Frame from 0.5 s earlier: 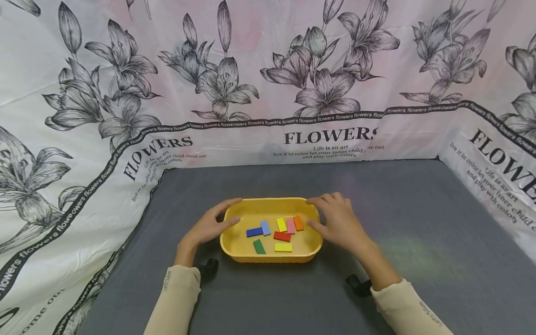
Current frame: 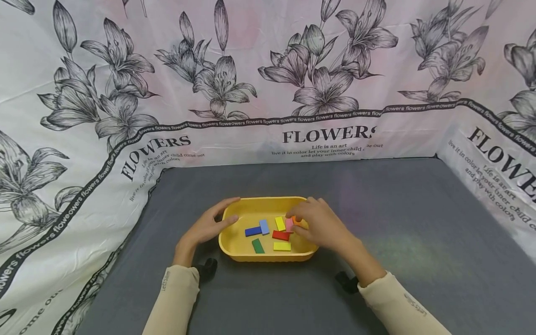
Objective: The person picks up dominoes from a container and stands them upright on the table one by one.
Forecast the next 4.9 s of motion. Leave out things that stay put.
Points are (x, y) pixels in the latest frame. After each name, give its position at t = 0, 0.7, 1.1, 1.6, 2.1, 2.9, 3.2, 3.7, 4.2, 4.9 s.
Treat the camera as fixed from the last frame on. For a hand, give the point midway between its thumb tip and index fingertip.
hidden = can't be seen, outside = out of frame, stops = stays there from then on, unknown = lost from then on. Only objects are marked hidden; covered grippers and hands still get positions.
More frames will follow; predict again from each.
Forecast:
yellow domino: (281, 246) (281, 246) (277, 246) (277, 246) (278, 243) (286, 221) (301, 198) (320, 195) (327, 208) (332, 214)
right hand: (293, 224) (283, 245) (282, 248) (281, 248) (283, 244) (287, 220) (304, 201) (322, 194) (329, 206) (334, 215)

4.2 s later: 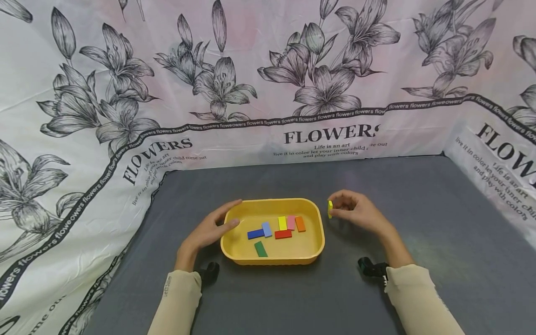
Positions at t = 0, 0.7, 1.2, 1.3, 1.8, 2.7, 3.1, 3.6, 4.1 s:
yellow domino: (330, 209) (335, 216) stops
right hand: (332, 207) (337, 216) (338, 219) (338, 219) (339, 219) (339, 211) (335, 205) (313, 212) (290, 223)

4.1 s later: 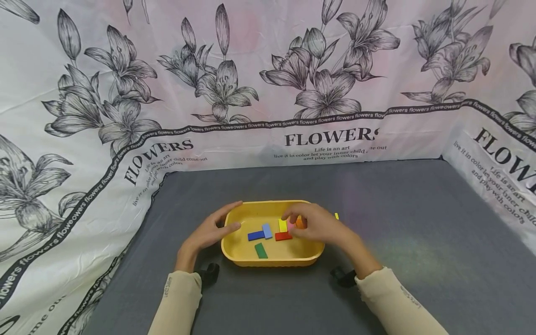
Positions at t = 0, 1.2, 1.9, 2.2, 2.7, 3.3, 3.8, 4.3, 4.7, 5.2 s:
red domino: (283, 236) (281, 237) (281, 238) (283, 238) (285, 232) (288, 221) (295, 215) (317, 208) (337, 203) (347, 203)
right hand: (290, 225) (284, 238) (284, 240) (285, 239) (283, 233) (289, 223) (298, 216) (320, 206) (340, 201) (351, 202)

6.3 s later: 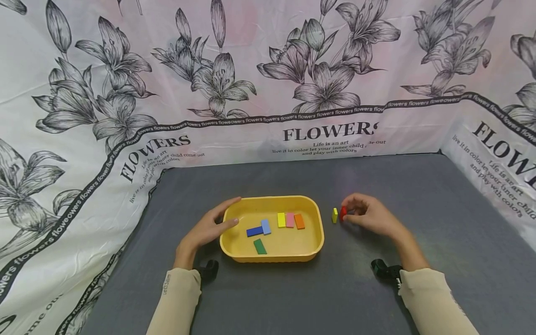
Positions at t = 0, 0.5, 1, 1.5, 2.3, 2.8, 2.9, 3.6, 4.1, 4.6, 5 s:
right hand: (345, 213) (344, 215) (344, 215) (343, 215) (348, 215) (347, 214) (347, 214) (335, 218) (340, 212) (344, 212) (342, 217)

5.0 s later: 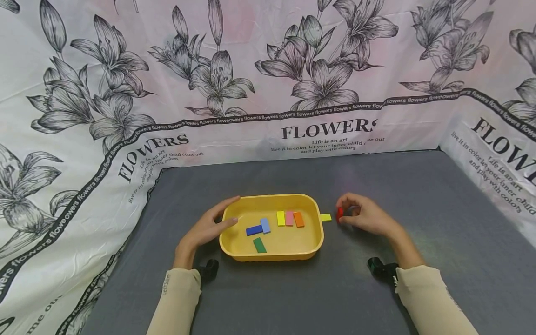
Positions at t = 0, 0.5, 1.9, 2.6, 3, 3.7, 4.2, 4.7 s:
yellow domino: (326, 218) (326, 218) (326, 217) (323, 211) (331, 194) (352, 213) stops
right hand: (341, 215) (341, 216) (321, 215) (322, 211) (334, 193) (355, 210) (356, 218) (356, 217)

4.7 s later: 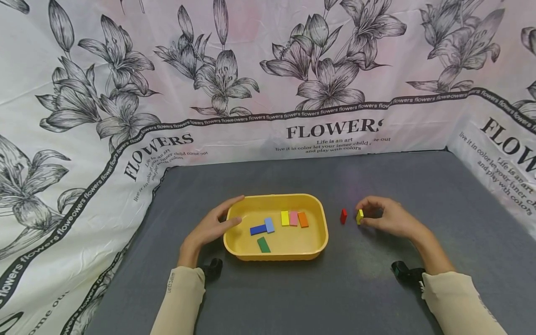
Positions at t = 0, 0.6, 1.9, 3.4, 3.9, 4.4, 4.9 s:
green domino: (264, 245) (264, 245) (264, 245) (267, 245) (274, 239) (275, 237) (279, 233)
right hand: (361, 218) (361, 216) (296, 216) (269, 247) (276, 240) (277, 241) (280, 236)

